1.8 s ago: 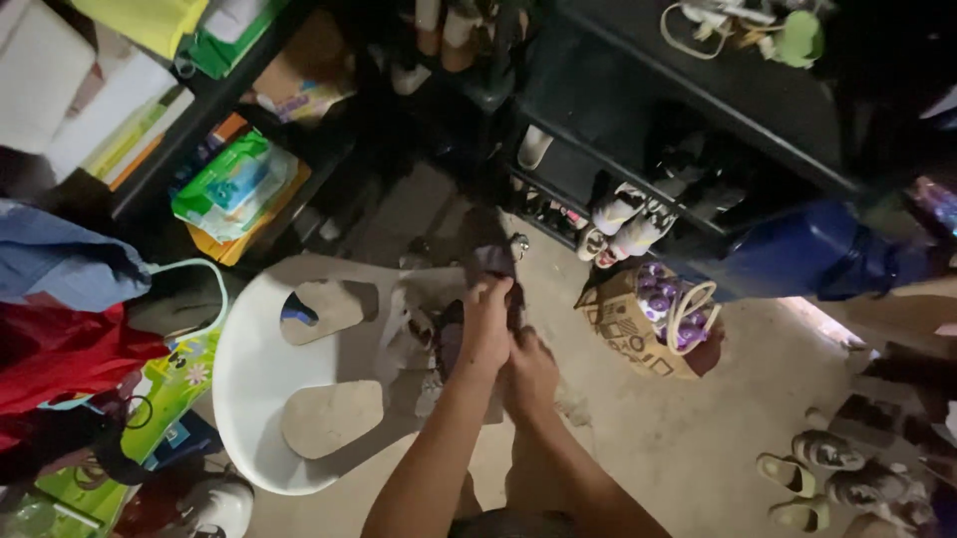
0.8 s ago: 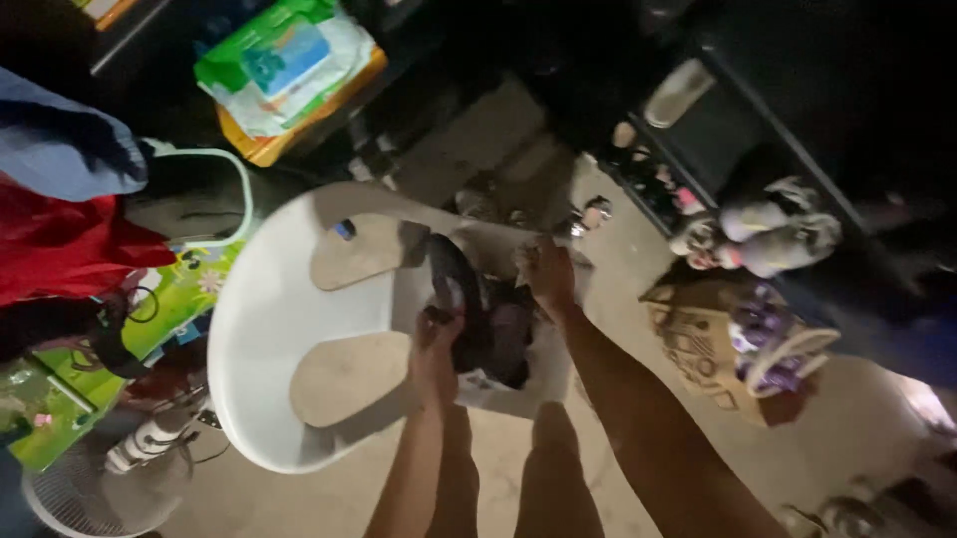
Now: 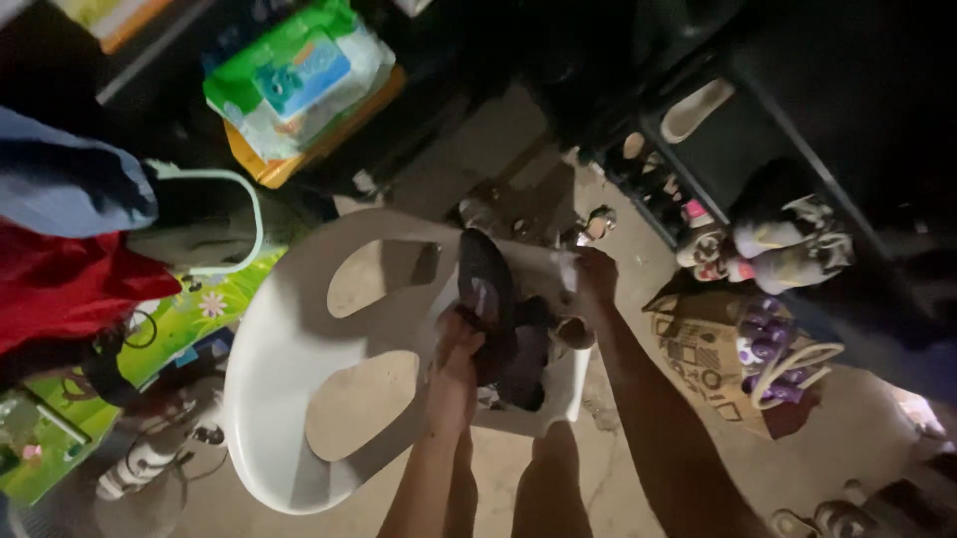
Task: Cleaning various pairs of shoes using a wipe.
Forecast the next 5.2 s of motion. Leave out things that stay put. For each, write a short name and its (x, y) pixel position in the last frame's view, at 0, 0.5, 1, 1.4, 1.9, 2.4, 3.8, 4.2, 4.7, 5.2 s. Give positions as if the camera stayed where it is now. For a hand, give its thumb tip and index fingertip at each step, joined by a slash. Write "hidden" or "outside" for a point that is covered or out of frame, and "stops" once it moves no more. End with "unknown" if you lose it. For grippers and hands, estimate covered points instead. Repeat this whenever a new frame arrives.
black strap shoe: (484, 296) (575, 303) (650, 312) (707, 379) (765, 455) (771, 419) (614, 414) (700, 413) (662, 397) (629, 386)
white wipe: (565, 272) (615, 329) (677, 389) (818, 359) (946, 414) (915, 444) (760, 359) (756, 367) (878, 373) (693, 365)
left hand: (469, 349)/(468, 332) (553, 330)/(578, 296) (589, 325)/(616, 306) (715, 462)/(704, 380) outside/(757, 489) (758, 466)/(755, 428) (685, 403)/(746, 365) (644, 379)/(738, 355) (630, 415)/(642, 360) (615, 407)/(623, 381)
right hand: (575, 271)/(573, 261) (608, 363)/(597, 347) (689, 421)/(672, 398) (768, 398)/(794, 368) (851, 416)/outside (795, 460)/(892, 438) (697, 407)/(727, 367) (702, 409)/(739, 353) (952, 398)/(911, 352) (669, 404)/(672, 385)

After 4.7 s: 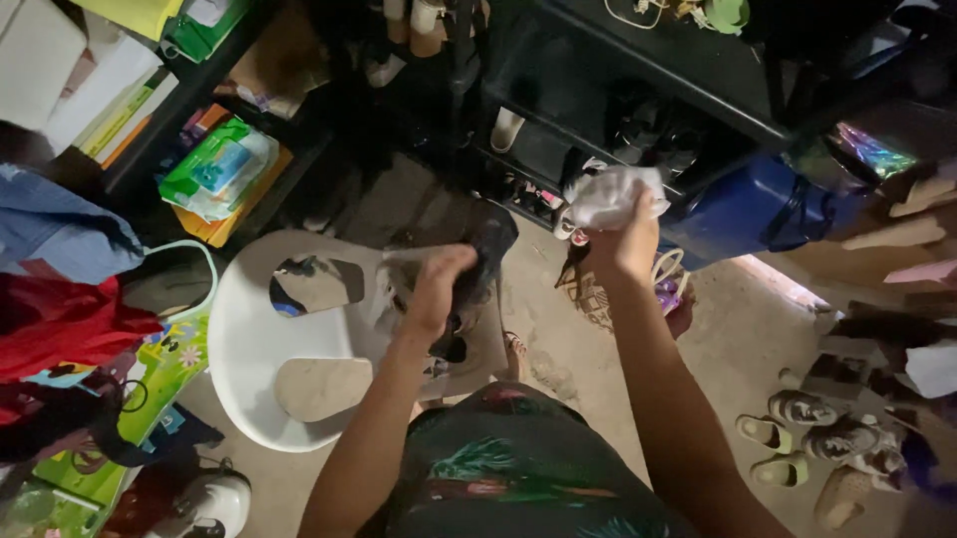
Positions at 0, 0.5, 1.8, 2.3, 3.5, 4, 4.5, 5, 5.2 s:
black strap shoe: (481, 257) (485, 280) (507, 274) (502, 278) (504, 274) (529, 176) (495, 183) (500, 178) (492, 197)
white wipe: (613, 197) (530, 254) (533, 224) (515, 231) (531, 248) (585, 206) (538, 228) (548, 197) (531, 239)
left hand: (455, 268)/(468, 245) (478, 295)/(484, 281) (486, 315)/(461, 308) (505, 291)/(490, 292) (472, 295)/(461, 277) (528, 238)/(531, 208) (487, 243)/(497, 190) (498, 233)/(514, 209) (477, 231)/(494, 211)
right hand: (648, 190)/(624, 178) (529, 290)/(521, 273) (535, 230)/(527, 234) (515, 259)/(502, 237) (529, 286)/(511, 259) (556, 239)/(579, 189) (520, 254)/(530, 202) (523, 240)/(527, 195) (528, 271)/(515, 249)

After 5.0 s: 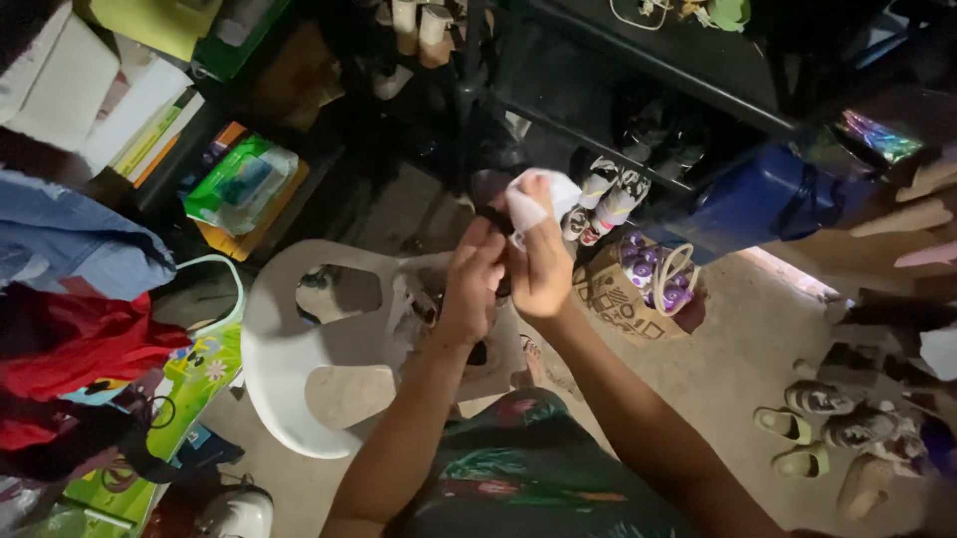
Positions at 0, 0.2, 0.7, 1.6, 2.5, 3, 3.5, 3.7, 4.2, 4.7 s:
black strap shoe: (495, 182) (489, 201) (504, 188) (494, 251) (509, 270) (449, 241) (478, 263) (493, 288) (541, 317) (482, 310)
black strap shoe: (451, 306) (451, 306) (451, 306) (451, 306) (451, 306) (451, 306) (451, 306) (451, 306) (472, 283) (420, 301)
white wipe: (543, 199) (529, 240) (520, 228) (546, 190) (580, 164) (516, 237) (490, 282) hidden hidden hidden
left hand: (495, 236)/(511, 211) (475, 235)/(492, 214) (484, 255)/(511, 225) (524, 267)/(513, 241) (501, 295)/(526, 283) (443, 270)/(465, 256) (486, 278)/(489, 294) (508, 309)/(516, 315) (488, 328)/(483, 326) (420, 365)/(407, 359)
right hand: (520, 241)/(522, 198) (527, 272)/(513, 251) (507, 265)/(513, 222) (551, 223)/(550, 182) (617, 174)/(581, 161) (539, 255)/(514, 235) (485, 302)/(492, 269) (510, 324)/(517, 294) (551, 332)/(557, 316) (492, 325)/(500, 305)

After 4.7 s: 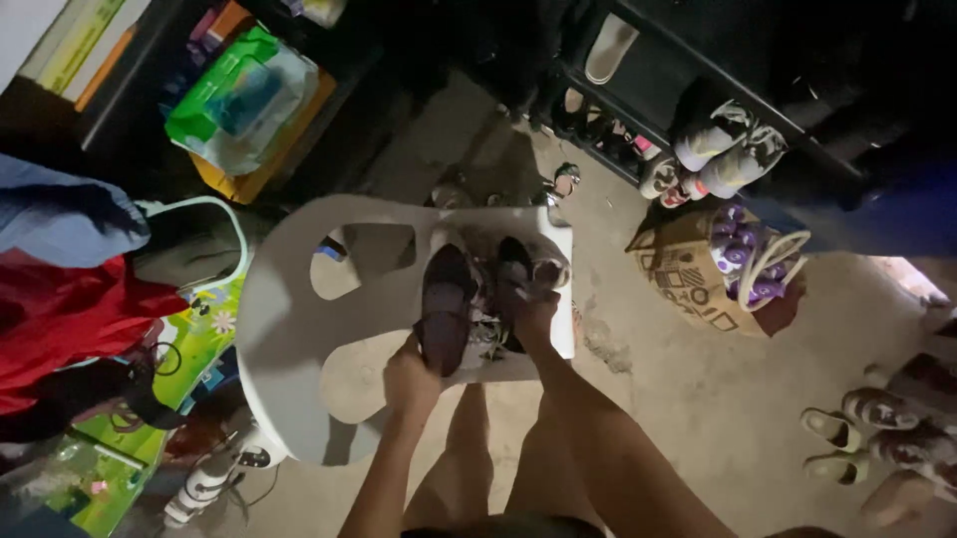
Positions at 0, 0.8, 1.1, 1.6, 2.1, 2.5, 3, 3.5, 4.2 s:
black strap shoe: (514, 281) (487, 279) hidden hidden hidden hidden hidden hidden hidden
black strap shoe: (446, 306) (494, 315) (511, 378) (554, 414) (642, 323) (687, 356) (661, 405) (529, 325) (592, 361)
white wipe: hidden (647, 266) (560, 272) (611, 270) (628, 326) (608, 326) (729, 182) (637, 274) (592, 277)
left hand: (437, 347)/(423, 336) (459, 324)/(444, 312) (492, 325)/(480, 300) (503, 325)/(495, 310) (549, 298)/(521, 306) (570, 304)/(549, 303) (546, 313)/(526, 324) (518, 246)/(492, 232) (517, 275)/(577, 276)
right hand: (523, 296)/(535, 274) (655, 275)/(650, 252) (549, 288)/(539, 266) (600, 292)/(597, 249) (626, 365)/(645, 288) (601, 369)/(628, 287) (707, 250)/(763, 157) (726, 264)/(672, 215) (571, 301)/(580, 252)

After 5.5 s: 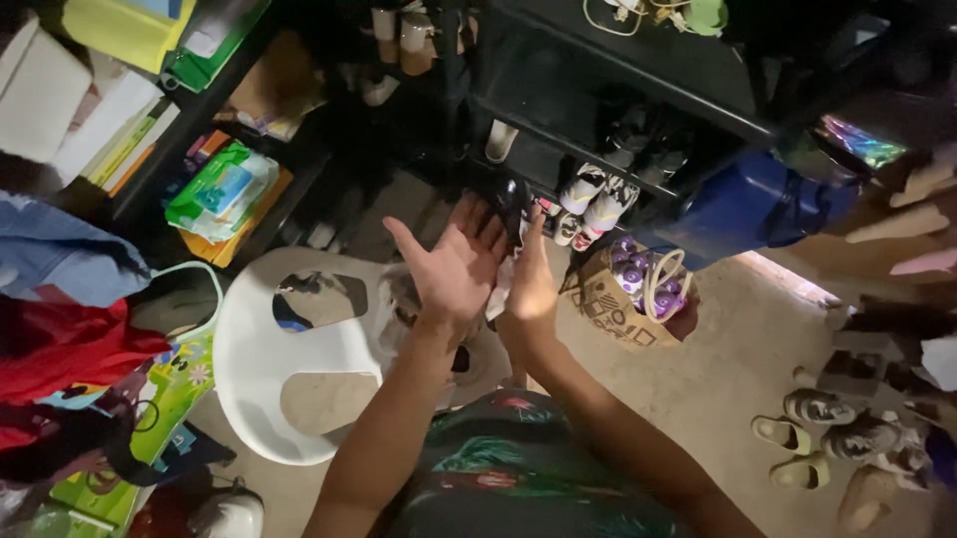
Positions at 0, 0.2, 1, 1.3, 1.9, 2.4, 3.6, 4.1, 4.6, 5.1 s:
black strap shoe: (508, 212) (508, 214) (474, 231) (473, 233) (486, 266) (445, 272) (468, 272) (465, 300) (459, 311) (433, 272)
white wipe: (504, 287) (516, 305) (564, 310) (485, 284) (615, 164) (471, 229) (546, 205) (464, 254) (465, 264) (401, 282)
left hand: (384, 219)/(483, 183) (375, 218)/(480, 182) (389, 218)/(475, 201) (453, 232)/(483, 223) (470, 240)/(462, 263) (424, 232)/(420, 261) (471, 354)/(453, 357) (463, 380)/(451, 384) (454, 384)/(439, 393) (442, 368)/(428, 367)
right hand: (504, 265)/(543, 219) (545, 269)/(536, 228) (542, 314)/(509, 278) (474, 262)/(499, 218) (595, 160)/(608, 148) (486, 273)/(461, 248) (560, 219)/(553, 204) (488, 260)/(473, 249) (478, 262)/(466, 253) (422, 334)/(409, 310)

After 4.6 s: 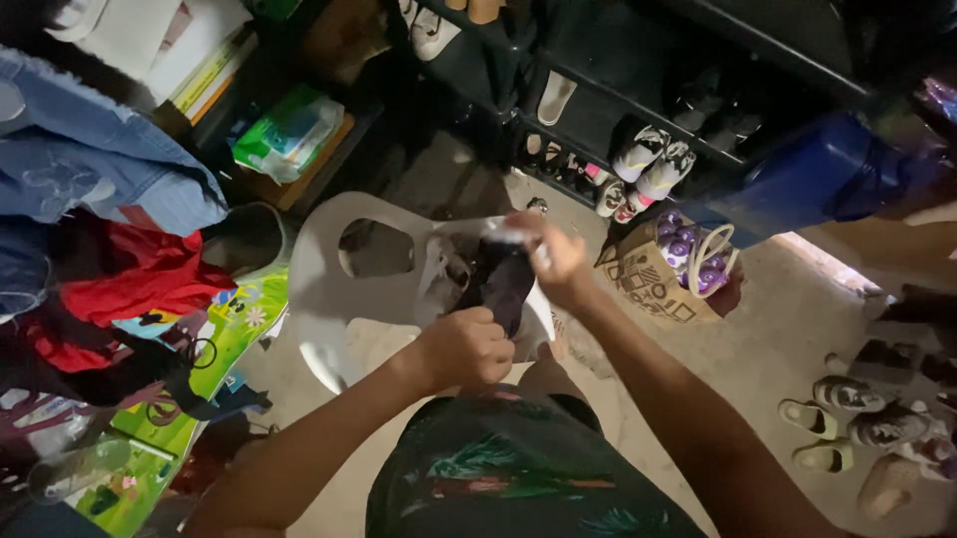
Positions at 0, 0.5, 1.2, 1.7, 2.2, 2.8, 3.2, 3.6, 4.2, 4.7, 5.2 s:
black strap shoe: hidden hidden (489, 279) (537, 283) (552, 292) (524, 269) (536, 280) (544, 280) (535, 282) (531, 258) (536, 254)
black strap shoe: (501, 284) (476, 243) (440, 296) (472, 287) (493, 283) (485, 254) (485, 254) hidden hidden hidden hidden
white wipe: (508, 236) (442, 251) hidden hidden hidden (572, 327) (576, 203) (595, 196) (549, 233) (635, 190) (596, 184)
left hand: (492, 358)/(477, 366) (480, 342)/(466, 340) (464, 320)/(452, 304) (488, 330)/(477, 311) (504, 309)/(493, 311) (536, 275)/(536, 265) (555, 280)/(545, 276) (575, 272)/(554, 258) (556, 269)/(535, 273) (504, 224)/(563, 232) (502, 200)/(547, 215)
right hand: (523, 234)/(510, 225) (462, 306)/(449, 281) (509, 329)/(498, 307) (522, 324)/(526, 316) (534, 338)/(541, 330) (591, 322)/(576, 298) (586, 215)/(583, 191) (607, 219)/(584, 193) (581, 250)/(560, 218) (676, 174)/(648, 139) (598, 208)/(587, 175)

